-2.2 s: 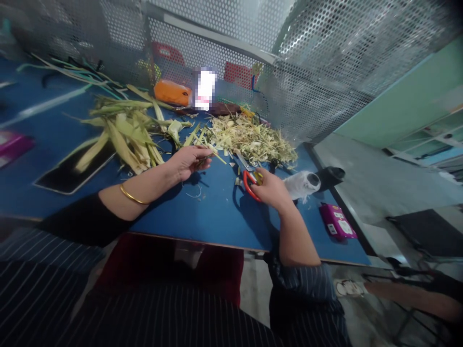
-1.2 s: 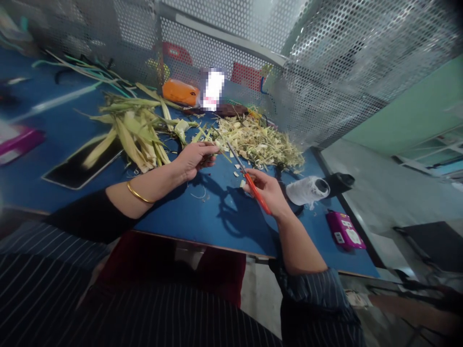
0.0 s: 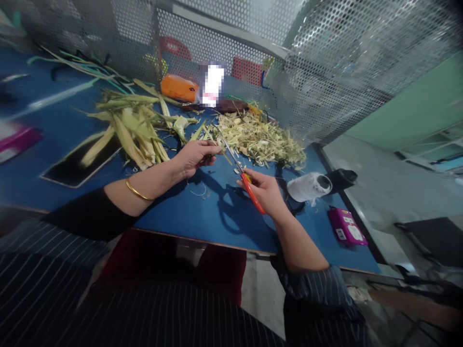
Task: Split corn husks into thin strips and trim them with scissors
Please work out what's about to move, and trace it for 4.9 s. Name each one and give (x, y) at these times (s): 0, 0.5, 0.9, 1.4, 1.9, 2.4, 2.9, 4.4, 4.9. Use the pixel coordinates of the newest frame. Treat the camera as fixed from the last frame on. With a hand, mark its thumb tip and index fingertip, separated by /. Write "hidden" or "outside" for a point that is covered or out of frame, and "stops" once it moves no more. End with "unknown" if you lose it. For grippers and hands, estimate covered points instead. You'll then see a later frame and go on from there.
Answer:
red and yellow handled scissors: (243, 175) (242, 175) (238, 171) (247, 165) (245, 171) (241, 172) (245, 173) (252, 165) (244, 171)
small narrow corn husk piece: (223, 152) (223, 155) (222, 156) (218, 149) (220, 157) (219, 158) (217, 151) (213, 139) (213, 136)
left hand: (223, 150)/(217, 149) (223, 152)/(219, 152) (223, 154)/(221, 156) (221, 148)/(220, 150) (221, 157)/(222, 157) (222, 157)/(221, 159) (218, 150)/(218, 149) (211, 133)/(208, 133) (214, 131)/(210, 131)
right hand: (237, 183)/(236, 174) (234, 184)/(235, 173) (228, 177)/(234, 177) (237, 171)/(240, 166) (237, 181)/(237, 169) (233, 180)/(233, 175) (237, 182)/(238, 167) (242, 176)/(244, 164) (235, 178)/(237, 168)

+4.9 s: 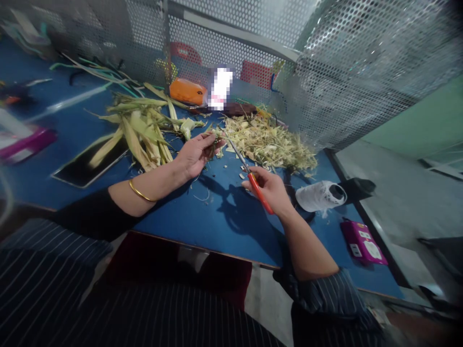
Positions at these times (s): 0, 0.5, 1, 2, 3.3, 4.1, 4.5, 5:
red and yellow handled scissors: (250, 176) (249, 176) (250, 177) (238, 184) stops
small narrow corn husk piece: (218, 140) (223, 148) (223, 149) (219, 152) hidden hidden hidden hidden
long tapered green corn husk: (205, 135) (205, 135) (205, 135) (205, 135) hidden (200, 139) (236, 141) (246, 154)
left hand: (219, 135)/(216, 135) (225, 146)/(219, 141) (225, 146)/(220, 141) (222, 142)/(219, 142) unknown
right hand: (240, 184)/(243, 173) (240, 184)/(242, 173) (241, 184)/(241, 176) (241, 190)/(244, 180) (230, 164)/(230, 161) (225, 180)/(225, 173) (238, 160)/(237, 157) (260, 151)/(262, 153)

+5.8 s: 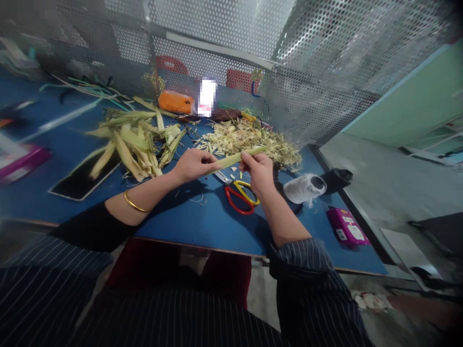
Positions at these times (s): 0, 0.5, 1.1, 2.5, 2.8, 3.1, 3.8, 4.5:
red and yellow handled scissors: (232, 187) (232, 187) (232, 187) (232, 187) (230, 185) (241, 166) (238, 174) (236, 174)
long tapered green corn husk: (237, 157) (217, 137) (208, 141) (217, 147) (215, 144) (212, 136) (214, 148) (215, 148)
left hand: (219, 164)/(217, 166) (209, 152)/(206, 155) (210, 152)/(205, 153) (206, 150)/(203, 161) (206, 148)/(202, 158) (200, 140)/(198, 151) (206, 149)/(203, 161) (206, 150)/(203, 161)
right hand: (242, 151)/(243, 160) (238, 158)/(235, 165) (240, 156)/(242, 152) (243, 199)/(240, 180) (236, 191)/(232, 181) (233, 176)/(235, 165) (229, 176)/(231, 172) (227, 178)/(230, 176)

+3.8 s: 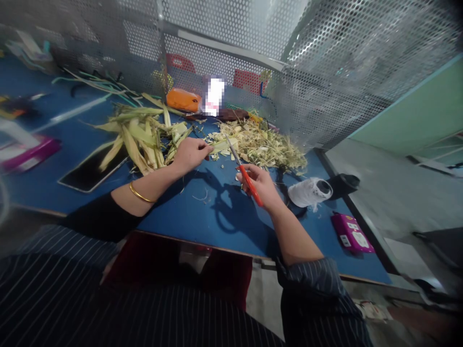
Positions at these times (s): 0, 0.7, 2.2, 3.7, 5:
red and yellow handled scissors: (244, 173) (242, 174) (233, 190) stops
long tapered green corn husk: (221, 147) (221, 147) (218, 153) (215, 137) (219, 138)
left hand: (213, 148)/(209, 159) (212, 149)/(209, 160) (216, 146)/(215, 145) (224, 171)/(223, 161) (226, 164)/(223, 163)
right hand: (234, 175)/(236, 172) (233, 177)/(235, 175) (228, 156)/(228, 161) (225, 160)/(227, 167) (226, 159)/(227, 161)

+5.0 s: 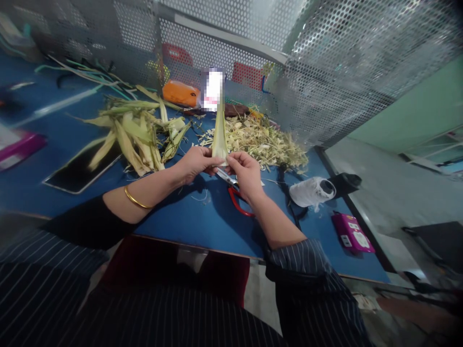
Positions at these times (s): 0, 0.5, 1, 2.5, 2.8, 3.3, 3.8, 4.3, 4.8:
long tapered green corn husk: (219, 135) (219, 136) (221, 137) (222, 153) (225, 147) (221, 143) (226, 155) (217, 152) (221, 167)
long thin corn husk strip: hidden hidden hidden hidden hidden (233, 163) (228, 169) (236, 169) (224, 177)
right hand: (227, 157)/(228, 160) (222, 161)/(224, 166) (221, 165)/(224, 170) (225, 157)/(231, 168) (225, 159)/(231, 168) (230, 161)/(233, 166) stops

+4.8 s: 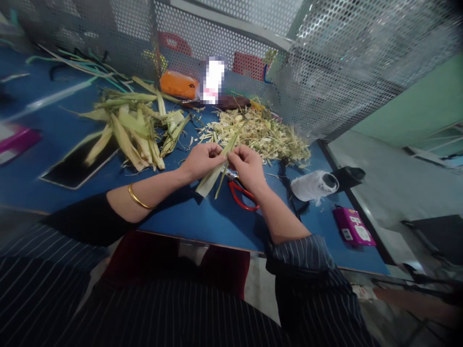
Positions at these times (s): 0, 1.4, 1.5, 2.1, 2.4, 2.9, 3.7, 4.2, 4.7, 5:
long tapered green corn husk: (221, 161) (199, 148) (198, 148) (206, 151) (210, 150) (226, 137) (226, 135) (228, 136) (229, 132) (232, 133)
long thin corn husk strip: (224, 172) (292, 171) (305, 166) (217, 191) stops
right hand: (229, 153)/(233, 162) (284, 134)/(284, 155) (298, 130)/(294, 154) (208, 167)/(215, 174) (209, 168)/(213, 174) (228, 152)/(233, 160) (225, 156)/(227, 160) (224, 157)/(226, 160) (226, 152)/(227, 159) (226, 152)/(229, 160)

